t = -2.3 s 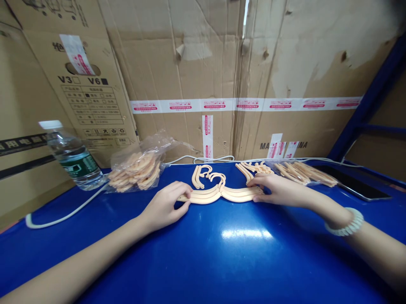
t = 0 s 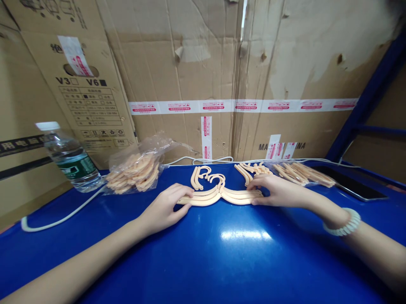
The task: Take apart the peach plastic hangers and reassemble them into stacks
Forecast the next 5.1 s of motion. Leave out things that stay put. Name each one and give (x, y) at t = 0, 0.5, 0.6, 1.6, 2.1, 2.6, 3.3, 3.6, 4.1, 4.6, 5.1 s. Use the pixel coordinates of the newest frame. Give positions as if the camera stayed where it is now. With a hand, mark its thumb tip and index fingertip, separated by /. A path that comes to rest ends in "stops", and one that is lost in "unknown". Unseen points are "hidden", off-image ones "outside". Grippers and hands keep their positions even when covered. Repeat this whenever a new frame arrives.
peach plastic hanger hook: (203, 175) (203, 175) (203, 175) (203, 175) (203, 175) (203, 175) (203, 175) (203, 175) (203, 171) (205, 165) (203, 151)
left hand: (189, 203)/(195, 199) (189, 202)/(195, 200) (189, 202)/(195, 200) (181, 194)/(190, 196) (180, 194)/(190, 195) (172, 194)/(188, 193) (179, 176)/(193, 175) (174, 180)/(189, 176) (173, 183)/(186, 180) (172, 184)/(186, 184) (173, 184)/(186, 185)
right hand: (251, 202)/(248, 194) (251, 190)/(249, 188) (252, 185)/(250, 185) (268, 171)/(266, 162) (268, 173)/(266, 163) (265, 175)/(266, 165) (224, 163)/(222, 160) (205, 163)/(208, 163) (202, 166)/(205, 166) (200, 155)/(202, 155) (207, 155)/(206, 159)

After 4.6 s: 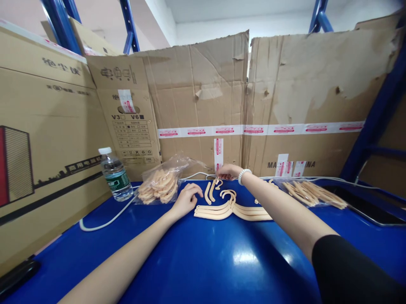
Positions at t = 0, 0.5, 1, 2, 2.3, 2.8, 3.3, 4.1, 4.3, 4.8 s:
peach plastic hanger hook: (218, 182) (218, 173) (241, 193) (252, 193) (251, 193) (249, 196) (246, 201) (241, 198) (242, 198) (244, 200)
peach plastic hanger arm: (207, 194) (207, 194) (207, 194) (200, 196) (198, 191) (225, 210) (227, 207) (217, 217) stops
left hand: (190, 198)/(202, 198) (191, 198)/(202, 199) (196, 196)/(205, 199) (200, 199)/(208, 202) (203, 194)/(207, 197) (233, 217)/(235, 220) (232, 217)/(226, 204) (231, 217)/(223, 220) (230, 218)/(223, 221) (233, 221)/(227, 224)
right hand: (213, 172)/(215, 172) (221, 174)/(220, 177) (243, 195)/(244, 200) (245, 210)/(245, 208) (243, 210)/(244, 208) (242, 213)/(243, 213) (239, 219)/(239, 219) (240, 212)/(240, 215) (240, 212)/(241, 216) (240, 214)/(244, 219)

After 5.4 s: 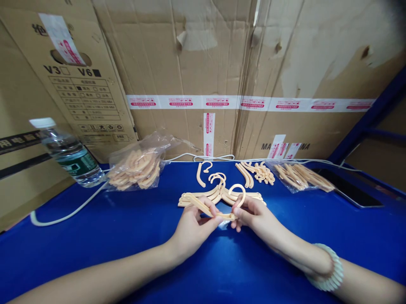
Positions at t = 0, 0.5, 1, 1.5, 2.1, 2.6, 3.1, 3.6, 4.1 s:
peach plastic hanger hook: (240, 197) (240, 201) (232, 198) (216, 191) (216, 190) (216, 192) (211, 198) (215, 200) (217, 205)
peach plastic hanger arm: (206, 209) (206, 210) (204, 200) (202, 194) (201, 193) (199, 195) (199, 196) (203, 196) (204, 201)
peach plastic hanger arm: (244, 175) (244, 175) (244, 175) (245, 171) (249, 174) (225, 178) (244, 185) (242, 196) (243, 206)
left hand: (224, 216)/(213, 218) (225, 218)/(215, 219) (223, 213)/(213, 199) (226, 211)/(212, 199) (226, 210)/(212, 199) (224, 210)/(212, 200) (224, 211)/(215, 203) (225, 214)/(217, 204) (225, 216)/(218, 206)
right hand: (228, 210)/(235, 211) (227, 212)/(234, 214) (224, 213)/(226, 213) (244, 182)/(241, 183) (248, 174)/(244, 176) (243, 187)/(244, 181) (233, 205)/(234, 196) (228, 216)/(230, 207) (226, 219)/(233, 212)

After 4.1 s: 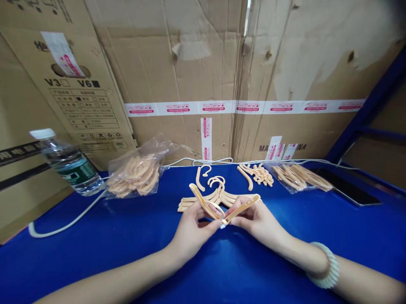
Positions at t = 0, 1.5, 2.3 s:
peach plastic hanger hook: (216, 209) (214, 181) (222, 189)
peach plastic hanger arm: (204, 205) (190, 188) (201, 215)
peach plastic hanger arm: (241, 209) (237, 202) (242, 216)
left hand: (224, 220)/(218, 210) (208, 196)/(200, 193) (191, 214)/(184, 212)
right hand: (225, 222)/(232, 215) (245, 203)/(244, 199) (253, 216)/(254, 213)

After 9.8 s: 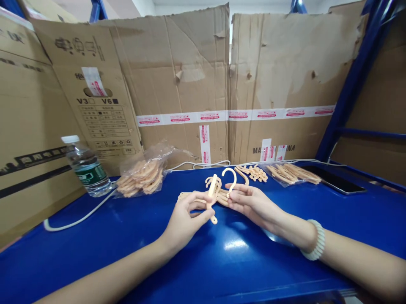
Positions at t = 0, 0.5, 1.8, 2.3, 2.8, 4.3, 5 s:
peach plastic hanger hook: (232, 178) (227, 192) (231, 196) (231, 195) (223, 196) (208, 198) (201, 194)
peach plastic hanger arm: (212, 196) (196, 201) (198, 211) (196, 205) (196, 205) (190, 201) (190, 200)
peach plastic hanger arm: (244, 176) (244, 176) (244, 176) (244, 176) (244, 176) (227, 185) (219, 200)
left hand: (216, 211)/(212, 201) (216, 210)/(206, 209) (221, 219)/(210, 223) (219, 214)/(209, 212) (223, 218)/(213, 216) (221, 212)/(212, 207) (219, 210)/(209, 205)
right hand: (228, 196)/(227, 189) (223, 203)/(223, 205) (222, 211)/(228, 210) (221, 211)/(227, 211) (229, 189)/(226, 191) (231, 197)/(235, 194) (220, 205)/(217, 199)

